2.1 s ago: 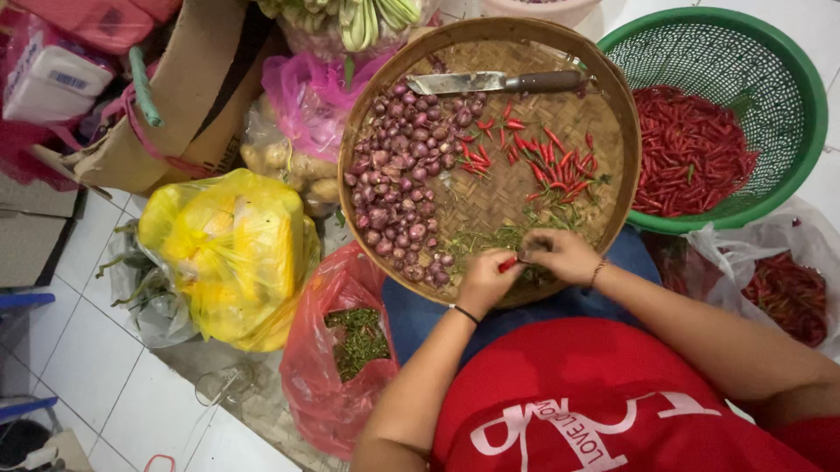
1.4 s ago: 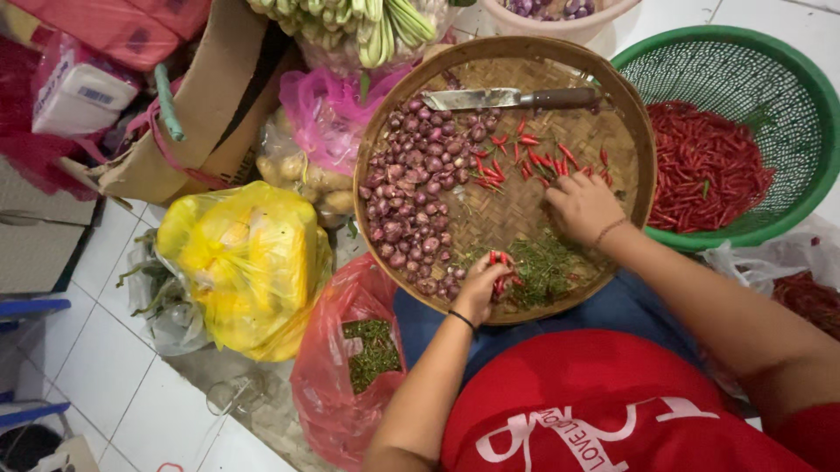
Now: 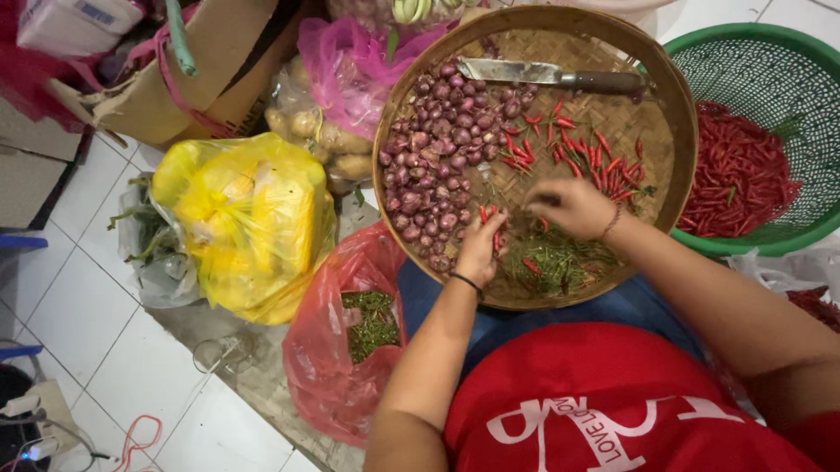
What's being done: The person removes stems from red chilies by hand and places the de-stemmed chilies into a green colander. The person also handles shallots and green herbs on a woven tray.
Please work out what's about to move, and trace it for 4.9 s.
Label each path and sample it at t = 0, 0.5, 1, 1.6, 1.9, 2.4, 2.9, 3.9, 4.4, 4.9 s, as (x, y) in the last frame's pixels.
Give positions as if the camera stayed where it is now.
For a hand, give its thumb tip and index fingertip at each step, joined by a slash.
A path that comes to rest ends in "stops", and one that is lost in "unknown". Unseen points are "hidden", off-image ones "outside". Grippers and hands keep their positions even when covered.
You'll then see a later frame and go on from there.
handful of red chilies: (492, 228) (513, 233) (519, 262) (476, 239) (488, 260) (497, 260) (506, 241) (497, 226) (489, 249) (498, 239)
left hand: (503, 214)/(503, 215) (531, 234)/(532, 233) (535, 271)/(537, 272) (486, 227)/(487, 228) (482, 236)/(486, 245) (492, 233)/(502, 246) (526, 243)/(526, 241) (514, 219)/(511, 214) (490, 229)/(494, 233) (514, 227)/(515, 224)
right hand: (534, 213)/(529, 205) (540, 218)/(535, 206) (553, 248)/(549, 244) (541, 223)/(539, 212) (517, 228)/(514, 216) (542, 222)/(539, 210) (533, 235)/(530, 232) (528, 219)/(531, 209) (524, 177)/(530, 168) (551, 176)/(549, 168)

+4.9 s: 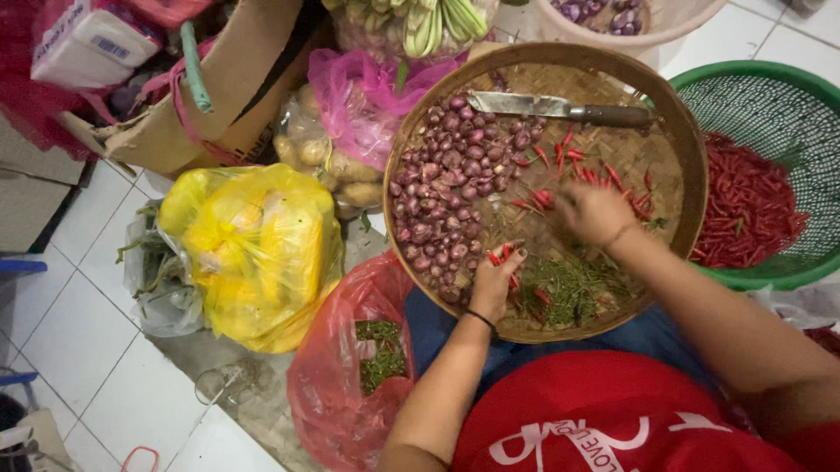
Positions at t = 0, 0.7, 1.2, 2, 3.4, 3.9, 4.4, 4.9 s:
left hand: (521, 252)/(522, 249) (507, 254)/(513, 255) (520, 255)/(520, 257) (760, 186)/(750, 186) (529, 277)/(519, 257) (505, 276)/(510, 265) (503, 252)/(504, 244) (503, 252)/(506, 246)
right hand: (558, 204)/(556, 195) (557, 195)/(562, 188) (636, 200)/(637, 187) outside (537, 249)/(536, 237) (530, 234)/(534, 218) (527, 220)/(531, 204) (521, 215)/(527, 208)

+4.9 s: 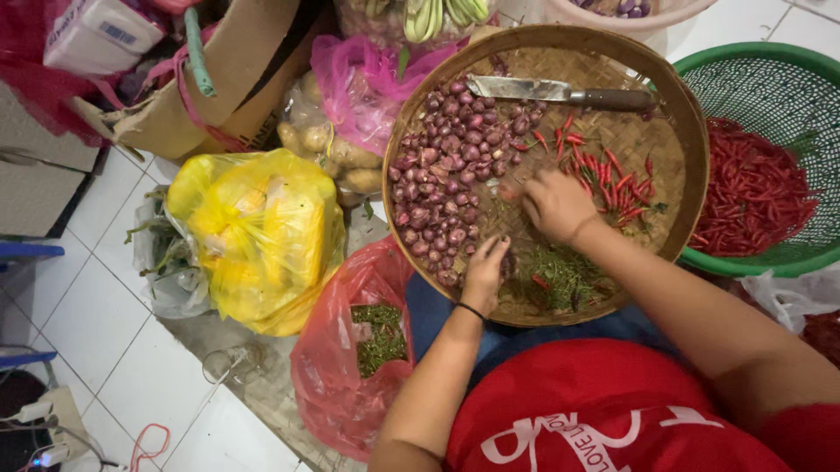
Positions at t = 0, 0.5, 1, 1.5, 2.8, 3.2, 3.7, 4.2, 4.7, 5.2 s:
left hand: (506, 240)/(509, 234) (520, 253)/(522, 247) (518, 253)/(521, 247) (537, 266)/(535, 260) (552, 250)/(554, 251) (760, 171)/(743, 151) (524, 243)/(525, 240) (491, 260)/(492, 255) (553, 255)/(553, 247) (547, 251)/(546, 236)
right hand: (524, 203)/(531, 195) (529, 261)/(532, 256) (545, 208)/(544, 197) (543, 251)/(540, 258) (570, 268)/(566, 259) (557, 292)/(548, 269) (620, 212)/(616, 191) (583, 169)/(579, 159) (567, 243)/(563, 241) (571, 233)/(565, 233)

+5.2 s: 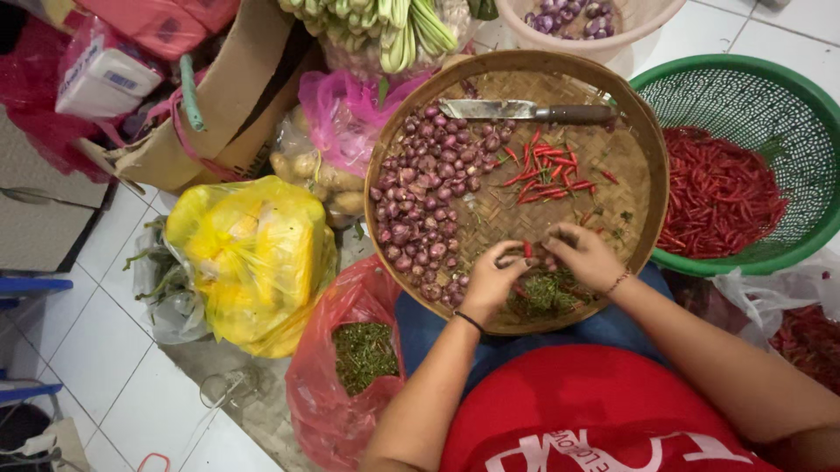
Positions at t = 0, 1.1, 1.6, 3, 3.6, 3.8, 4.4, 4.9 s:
handful of red chilies: (526, 250) (519, 273) (507, 277) (504, 286) (510, 285) (513, 283) (506, 277) (505, 277)
left hand: (527, 264)/(526, 250) (514, 267)/(522, 265) (511, 264)/(514, 255) (497, 270)/(507, 276) (511, 272)/(512, 258) (512, 269)/(515, 266) (498, 262)/(501, 266) (522, 276)/(520, 261)
right hand: (549, 246)/(544, 246) (541, 282)/(534, 277) (565, 215)/(569, 203) (515, 279)/(521, 271) (556, 244)/(554, 236) (536, 276)/(531, 266) (529, 280)/(523, 274) (556, 230)/(558, 219)

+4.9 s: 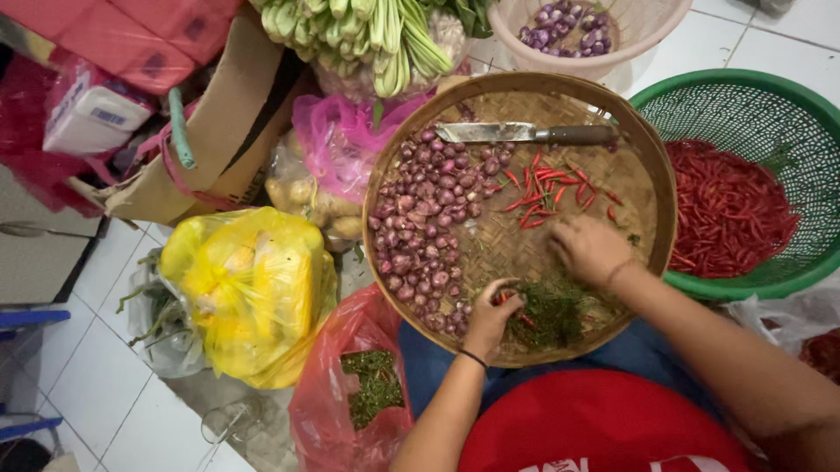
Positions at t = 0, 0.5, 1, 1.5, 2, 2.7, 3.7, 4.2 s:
handful of red chilies: (504, 299) (508, 300) (513, 301) (504, 304) (513, 303) (507, 309) (492, 277) (527, 256)
left hand: (521, 297)/(518, 281) (520, 294)/(518, 288) (515, 296)/(515, 282) (500, 289)/(505, 285) (520, 296)/(519, 280) (502, 288)/(506, 294) (493, 258)/(500, 256) (547, 260)/(543, 252)
right hand: (553, 250)/(553, 239) (542, 286)/(539, 278) (550, 251)/(559, 242) (566, 276)/(565, 268) (576, 256)/(554, 247) (556, 241)/(562, 228) (584, 228)/(575, 212) (550, 248)/(547, 245)

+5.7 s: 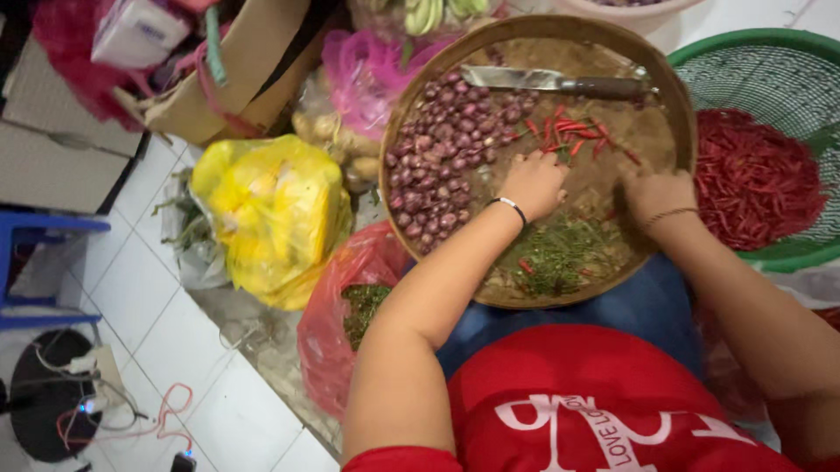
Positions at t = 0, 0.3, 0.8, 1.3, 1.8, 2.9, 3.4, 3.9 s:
handful of red chilies: hidden hidden hidden hidden hidden (537, 222) (529, 239) (535, 222)
left hand: (562, 198)/(558, 179) (575, 215)/(574, 202) (527, 216)/(529, 204) (518, 213)/(526, 202) (565, 225)/(562, 218) (549, 212)/(551, 213) (531, 223)/(538, 222) (537, 215)/(541, 212)
right hand: (628, 188)/(626, 177) (570, 229)/(570, 206) (537, 221)/(544, 215) (614, 149)/(616, 142) (569, 211)/(572, 204) (563, 224)/(569, 216) (595, 138)/(590, 127) (558, 226)/(555, 218)

